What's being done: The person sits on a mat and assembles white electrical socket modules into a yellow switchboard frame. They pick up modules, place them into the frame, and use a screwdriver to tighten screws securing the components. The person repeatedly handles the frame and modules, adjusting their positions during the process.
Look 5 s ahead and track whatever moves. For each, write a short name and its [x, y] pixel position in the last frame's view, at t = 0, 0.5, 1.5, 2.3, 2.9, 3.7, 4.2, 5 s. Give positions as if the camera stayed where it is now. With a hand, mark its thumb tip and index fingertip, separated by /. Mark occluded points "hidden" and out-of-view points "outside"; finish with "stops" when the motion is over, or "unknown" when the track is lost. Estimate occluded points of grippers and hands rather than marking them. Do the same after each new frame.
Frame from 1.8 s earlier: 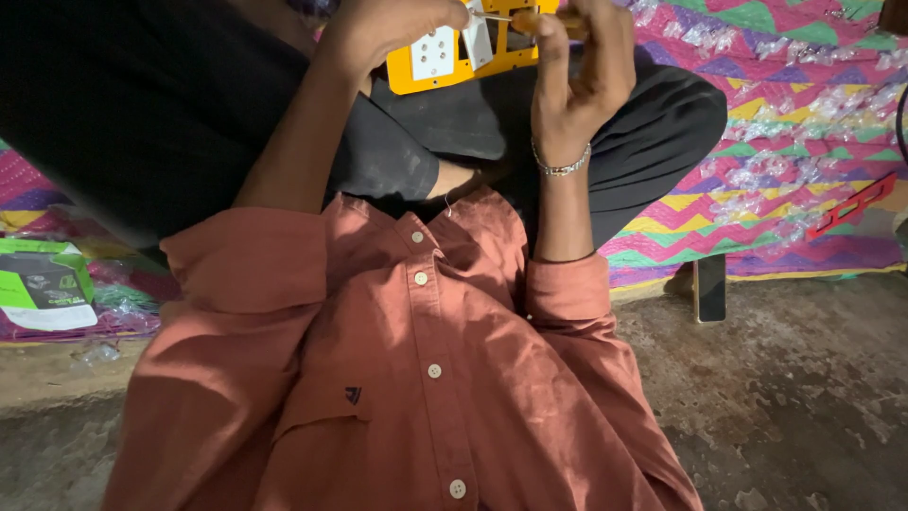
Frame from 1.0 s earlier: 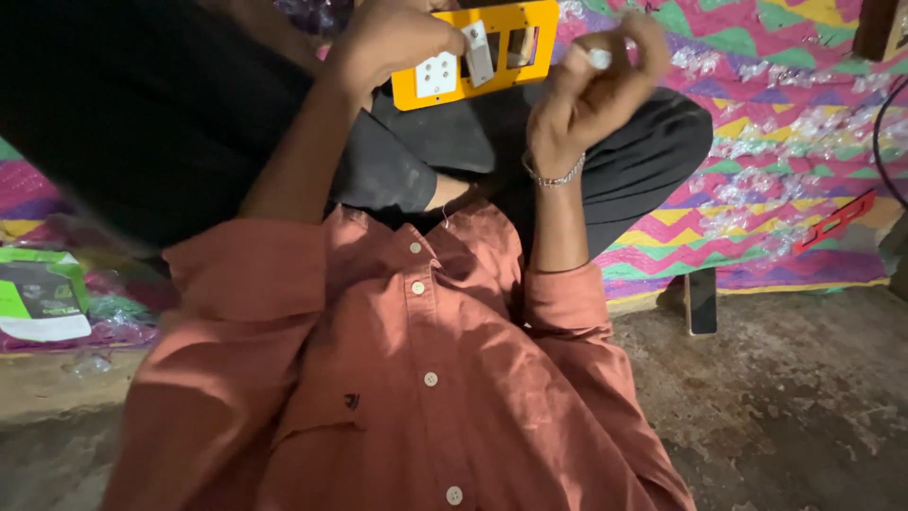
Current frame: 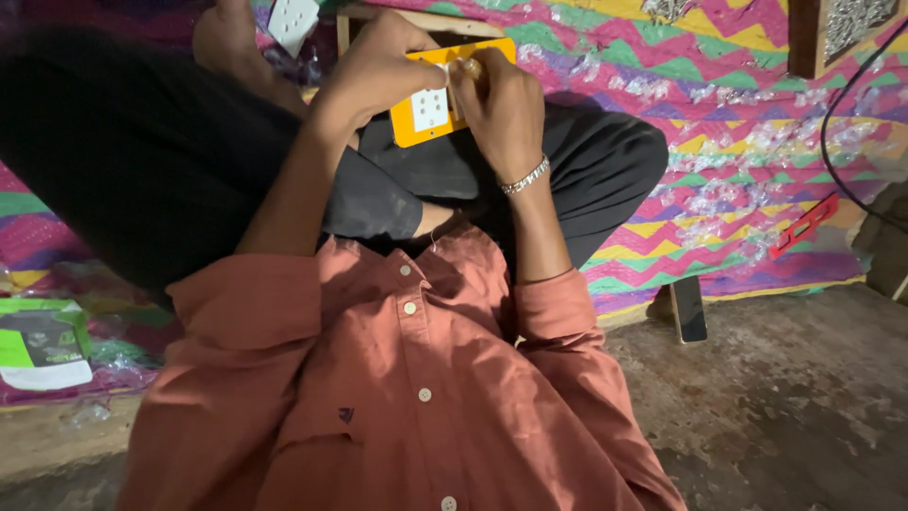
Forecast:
yellow switchboard frame with socket: [451, 92] [453, 93] [452, 111] [431, 102] [430, 101] [438, 99] stops
orange-handled screwdriver: [468, 68] [459, 70] [460, 89] [435, 79] [440, 74] [444, 72] [451, 70] [452, 75]
left hand: [438, 83]/[437, 70] [446, 74]/[445, 65] [441, 108]/[436, 90] [419, 95]/[417, 86] [421, 95]/[418, 82] [427, 93]/[423, 79] [432, 92]/[429, 80] [434, 94]/[432, 79]
right hand: [459, 68]/[475, 65] [453, 82]/[473, 74] [457, 101]/[475, 98] [435, 88]/[453, 87] [436, 86]/[445, 74] [444, 85]/[459, 76] [446, 89]/[462, 84] [448, 83]/[465, 82]

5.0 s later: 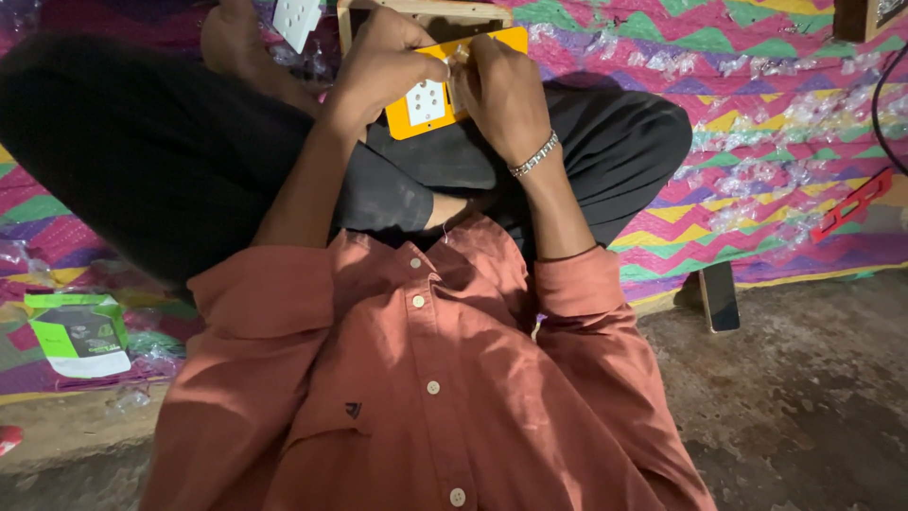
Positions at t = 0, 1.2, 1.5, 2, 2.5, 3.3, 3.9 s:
yellow switchboard frame with socket: [453, 84] [456, 82] [457, 81] [450, 82] [444, 82] [453, 60] [436, 63]
white switch module: [455, 85] [460, 85] [461, 83] [454, 88] [449, 81] [459, 52] [454, 82]
left hand: [443, 77]/[440, 61] [449, 73]/[447, 56] [450, 73]/[449, 55] [449, 69]/[450, 60] [446, 66]/[443, 60] [444, 36]/[440, 29] outside/[410, 28]
right hand: [456, 64]/[474, 62] [463, 60]/[478, 56] [468, 60]/[476, 57] [461, 57]/[469, 56] [452, 69]/[460, 50] [456, 75]/[471, 33] [455, 61]/[456, 39]

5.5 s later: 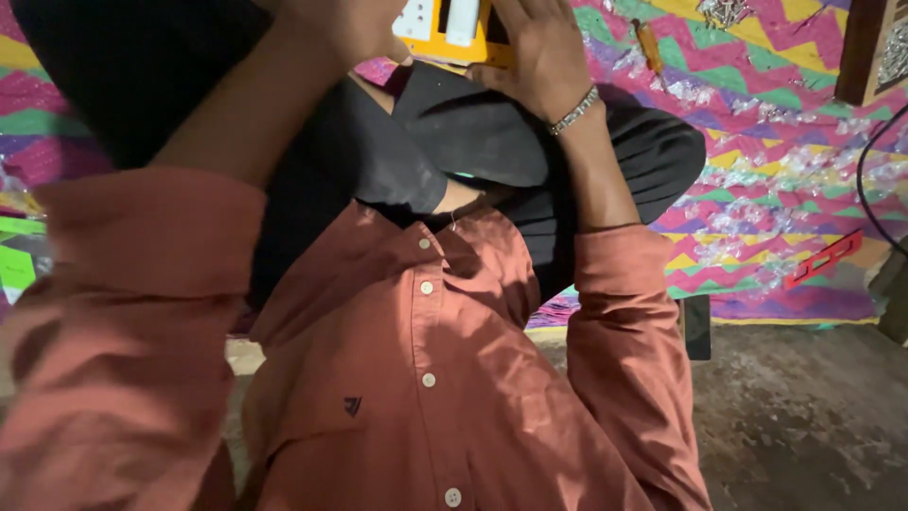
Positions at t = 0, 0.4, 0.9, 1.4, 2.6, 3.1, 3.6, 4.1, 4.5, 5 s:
yellow switchboard frame with socket: [454, 28] [459, 35] [467, 37] outside outside outside outside outside outside outside
white switch module: [463, 20] [451, 27] [467, 26] outside outside outside outside outside outside [572, 1]
wooden switchboard box: [451, 62] [455, 61] [463, 63] outside outside outside outside outside outside outside
right hand: [483, 75]/outside [500, 80]/[528, 7] [524, 75]/[546, 14] [575, 27]/outside [650, 25]/outside [651, 37]/outside [569, 83]/outside [574, 78]/outside [588, 107]/outside [582, 107]/outside

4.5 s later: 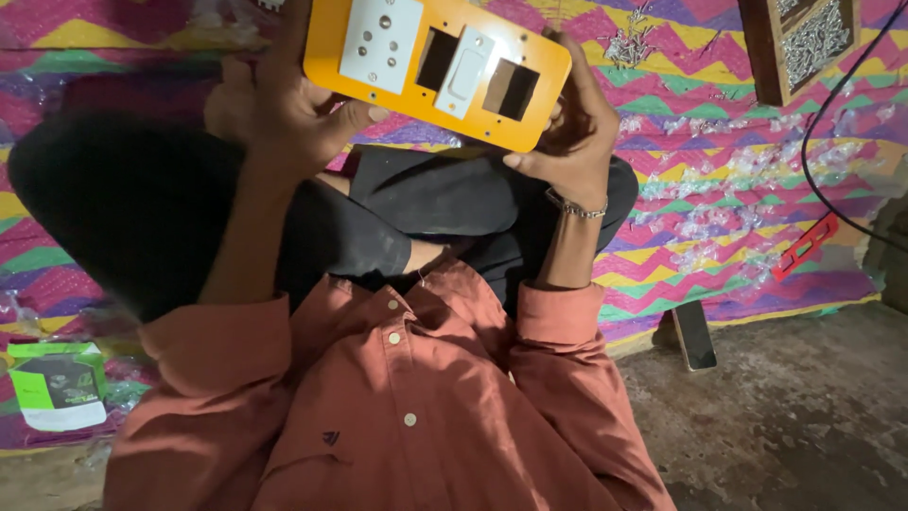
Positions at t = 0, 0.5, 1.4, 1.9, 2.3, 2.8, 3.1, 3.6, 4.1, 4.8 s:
yellow switchboard frame with socket: [437, 65] [440, 71] [417, 345] [432, 345] [431, 325] [418, 369] [405, 406] [443, 191] [418, 78] [405, 98]
white switch module: [464, 72] [467, 78] [446, 347] [455, 349] [452, 334] [445, 373] [441, 409] [468, 202] [435, 80] [411, 100]
wooden switchboard box: [437, 68] [439, 72] [415, 296] [432, 294] [429, 277] [417, 323] [401, 363] [441, 141] [417, 66] [403, 79]
left hand: [383, 109]/outside [388, 111]/outside [264, 324]/[311, 278] [371, 375]/[282, 323] [371, 365]/[289, 301] [353, 383]/[335, 320] [319, 383]/[299, 312] [384, 245]/[322, 139] [374, 124]/[344, 19] [396, 136]/[398, 40]
right hand: [509, 156]/[566, 41] [503, 157]/[565, 45] [506, 344]/[556, 301] [507, 356]/[569, 301] [508, 353]/[556, 278] [504, 372]/[559, 322] [503, 384]/[571, 338] [515, 248]/[550, 149] [480, 129]/[475, 49] [401, 107]/[414, 34]

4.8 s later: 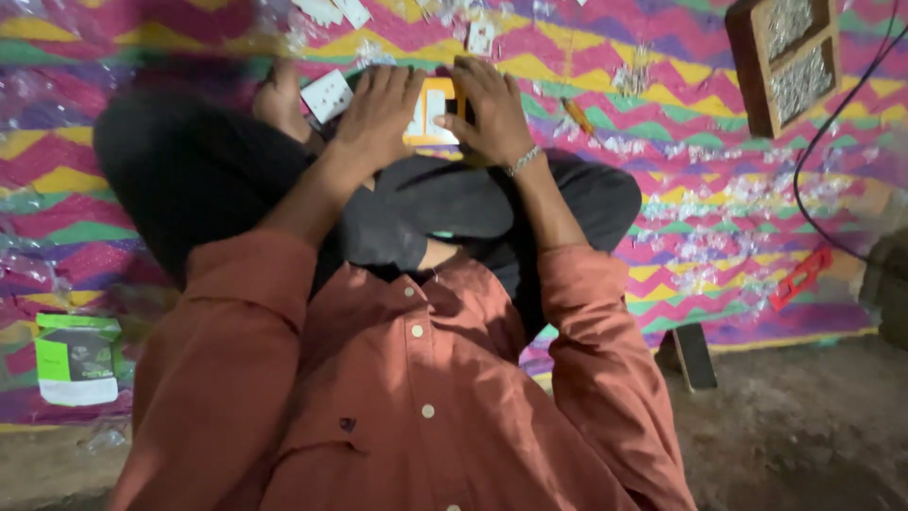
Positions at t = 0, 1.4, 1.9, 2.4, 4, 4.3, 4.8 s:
yellow switchboard frame with socket: [430, 111] [451, 134] [460, 101] [460, 113] [447, 131] [448, 128] [475, 106]
white switch module: [436, 112] [443, 136] [449, 105] [455, 118] [449, 132] [449, 128] [460, 116]
left hand: [419, 146]/[429, 59] [440, 164]/[442, 99] [450, 131]/[440, 77] [452, 139]/[439, 96] [445, 150]/[442, 99] [440, 157]/[452, 99] [438, 148]/[454, 92]

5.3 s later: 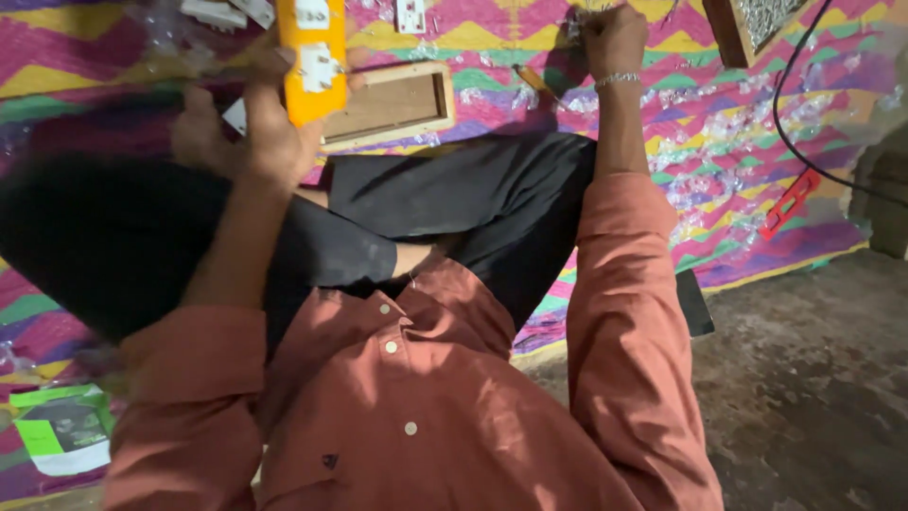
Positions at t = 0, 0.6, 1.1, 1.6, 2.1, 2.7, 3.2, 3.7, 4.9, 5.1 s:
yellow switchboard frame with socket: [312, 40] [321, 33] [339, 34] [358, 41] [372, 50] [372, 51] [372, 48] [378, 50] [336, 50] [350, 53]
white switch module: [312, 13] [324, 25] [340, 31] [359, 40] [371, 50] [370, 50] [370, 47] [378, 55] [330, 34] [344, 39]
left hand: [288, 47]/[321, 1] [318, 70]/[334, 17] [329, 75]/[358, 33] [340, 80]/[369, 49] [342, 88]/[380, 67] [341, 84]/[382, 67] [340, 86]/[383, 72] [350, 96]/[390, 77] [343, 76]/[318, 20] [355, 80]/[329, 23]

